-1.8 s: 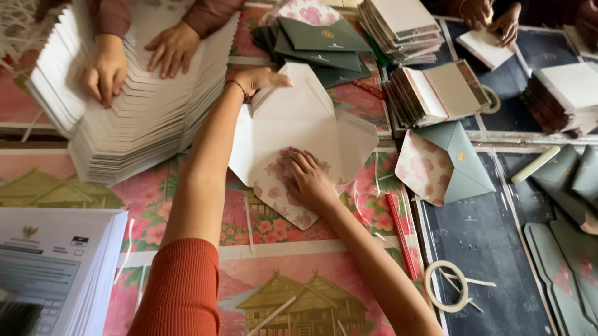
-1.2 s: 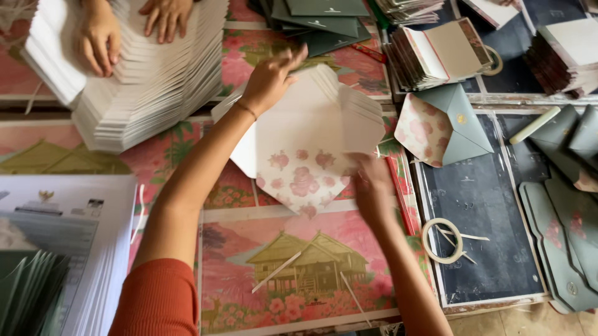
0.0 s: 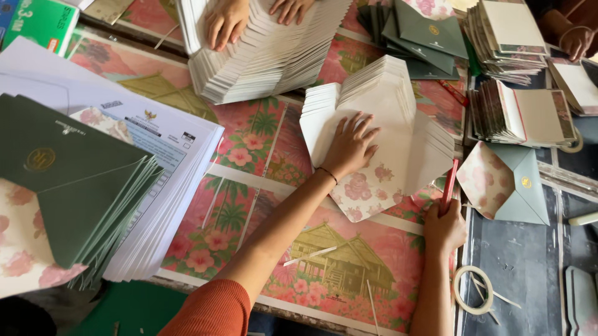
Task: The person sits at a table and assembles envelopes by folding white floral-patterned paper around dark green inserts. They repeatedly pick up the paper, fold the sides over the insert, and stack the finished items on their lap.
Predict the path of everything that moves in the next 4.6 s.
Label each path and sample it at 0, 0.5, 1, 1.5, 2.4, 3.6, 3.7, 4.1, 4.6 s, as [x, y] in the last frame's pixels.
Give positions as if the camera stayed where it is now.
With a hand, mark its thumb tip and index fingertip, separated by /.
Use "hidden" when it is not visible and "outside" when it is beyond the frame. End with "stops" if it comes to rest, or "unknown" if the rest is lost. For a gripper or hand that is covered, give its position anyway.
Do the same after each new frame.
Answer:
red utility knife: [448, 187] [451, 186] [452, 189] [453, 189] [407, 75] [410, 125] [421, 114] [406, 147] [410, 148]
green envelope with floral lining: [374, 151] [371, 148] [371, 148] [371, 148] [372, 152] [370, 160] [368, 160] [366, 169] [361, 179]
left hand: [383, 149]/[386, 129] [371, 116]/[372, 113] [242, 92]/[228, 76] [268, 84]/[259, 64] [401, 133]/[401, 114] [398, 143]/[400, 123] [399, 142]/[401, 122] [396, 151]/[395, 131] [391, 160]/[392, 140]
right hand: [437, 205]/[448, 211] [436, 204]/[447, 213] [437, 203]/[447, 211] [437, 201]/[446, 211] [400, 80]/[397, 75] [407, 154]/[408, 139] [420, 132]/[423, 118] [380, 194]/[401, 167] [401, 179]/[407, 166]

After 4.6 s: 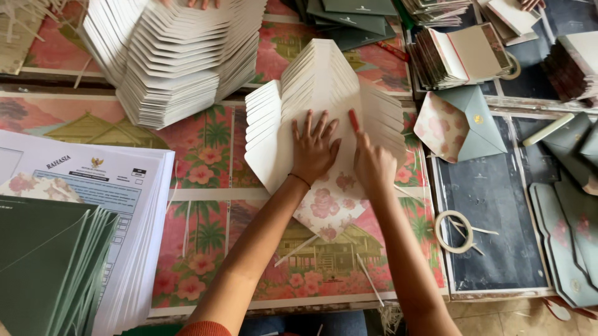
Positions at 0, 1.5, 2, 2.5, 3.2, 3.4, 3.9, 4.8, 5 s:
red utility knife: [356, 124] [428, 134] [437, 159] stops
green envelope with floral lining: [324, 163] [326, 182] [323, 185] [323, 191] [321, 191] [322, 193] [322, 196] [320, 201] [320, 203]
left hand: [345, 139]/[341, 119] [336, 173]/[336, 153] [335, 171]/[336, 152] [334, 175]/[335, 156] [333, 177]/[333, 158] [333, 178]/[334, 159] [332, 182]/[332, 163] [333, 188]/[333, 167] [332, 191]/[332, 170]
right hand: [361, 153]/[363, 139] [432, 158]/[441, 152] [337, 94]/[342, 90] [334, 87]/[343, 79] [335, 77]/[339, 71] [330, 77]/[348, 71] [332, 72]/[343, 69] [332, 72]/[346, 63] [328, 75]/[332, 62]

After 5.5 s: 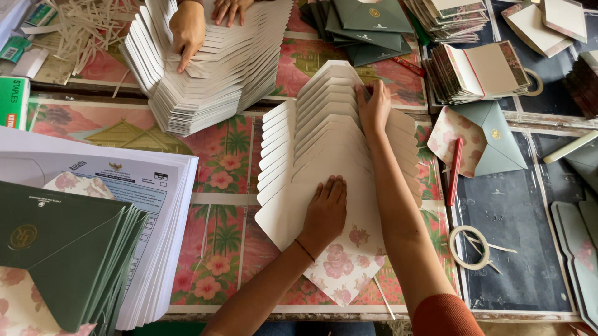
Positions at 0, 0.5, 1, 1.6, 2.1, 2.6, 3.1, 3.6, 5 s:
stack of unfolded white envelope blanks: [336, 135] [334, 137] [336, 137] [336, 142] [336, 140] [333, 150] [336, 148] [339, 149] [337, 143]
green envelope with floral lining: [335, 216] [334, 221] [336, 222] [335, 222] [334, 225] [334, 234] [334, 234] [339, 232] [333, 229]
dark metal cutter: hidden hidden hidden [250, 154] [250, 154] [250, 154] [235, 148] [430, 134] [356, 95]
left hand: [347, 203]/[348, 183] [346, 209]/[347, 190] [348, 212]/[348, 191] [347, 213]/[348, 192] [348, 213]/[347, 191] [345, 222]/[346, 197] [344, 225]/[349, 195] [355, 230]/[349, 201] [355, 234]/[336, 161]
right hand: [354, 81]/[366, 80] [343, 85]/[348, 76] [353, 76]/[356, 73] [356, 88]/[361, 88] [344, 83]/[346, 63] [310, 97]/[304, 80] [223, 157]/[224, 157] [430, 152]/[422, 128] [356, 92]/[358, 93]

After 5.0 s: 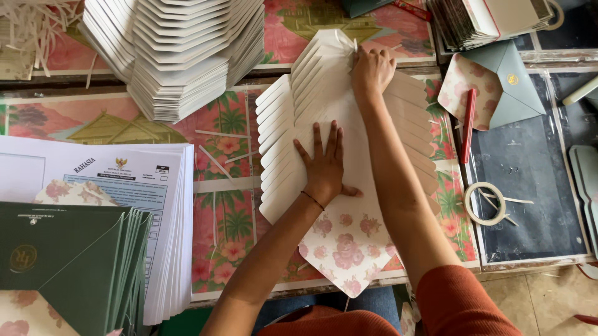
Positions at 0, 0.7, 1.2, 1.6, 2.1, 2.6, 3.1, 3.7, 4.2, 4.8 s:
green envelope with floral lining: [344, 201] [346, 206] [344, 211] [342, 206] [349, 199] [347, 205] [347, 211] [345, 212] [347, 230] [344, 229]
dark metal cutter: [356, 50] hidden hidden hidden hidden hidden hidden [488, 298] [466, 239] [466, 239]
bunch of white tape backing strips: [347, 44] [319, 172] [287, 94] [295, 32] [388, 208] [453, 331] [438, 325] [433, 333] stops
left hand: [367, 202]/[341, 129] [366, 193]/[346, 180] [356, 193]/[344, 176] [355, 195]/[344, 177] [357, 191]/[346, 175] [360, 194]/[350, 175] [360, 196]/[350, 178] [360, 212]/[350, 185] [315, 215]/[310, 198] [303, 212]/[298, 207]
right hand: [356, 47]/[357, 48] [332, 172]/[319, 161] [295, 94]/[292, 81] [305, 35]/[309, 43] outside [453, 305]/[443, 314] [417, 305]/[429, 318] [465, 290]/[478, 311] [413, 213]/[418, 197] [389, 207]/[391, 199]

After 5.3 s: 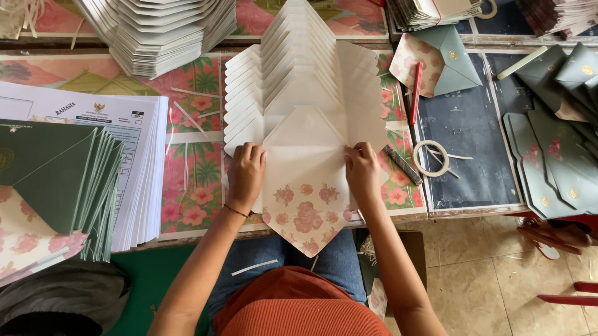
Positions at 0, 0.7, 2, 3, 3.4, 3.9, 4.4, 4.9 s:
left hand: [266, 157]/[263, 153] [250, 183]/[229, 157] [274, 208]/[278, 168] [275, 187]/[263, 164] [278, 183]/[265, 164] [279, 185]/[289, 123] [280, 183]/[292, 150] [284, 177]/[291, 153]
right hand: [349, 161]/[348, 155] [379, 193]/[369, 182] [342, 213]/[336, 167] [337, 171]/[348, 152] [337, 172]/[347, 147] [337, 172]/[338, 156] [342, 178]/[316, 162] [316, 171]/[319, 143]

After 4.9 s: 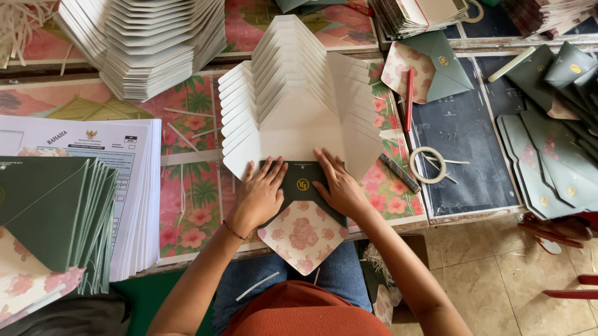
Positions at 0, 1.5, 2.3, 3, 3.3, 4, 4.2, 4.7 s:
green envelope with floral lining: [303, 194] [300, 296] stops
green envelope with floral lining: [301, 143] [303, 177] [307, 199] [307, 200] [307, 202] [304, 197] stops
left hand: [283, 195]/[288, 170] [264, 300]/[283, 288] [268, 184]/[260, 177] [267, 186]/[263, 186] [243, 208]/[239, 192] [277, 206]/[273, 185] [278, 209]/[275, 183] [277, 227]/[278, 186]
right hand: [314, 188]/[316, 160] [317, 250]/[300, 234] [346, 175]/[347, 167] [351, 180]/[347, 174] [381, 204]/[371, 187] [331, 207]/[338, 185] [330, 209]/[337, 182] [345, 232]/[334, 185]

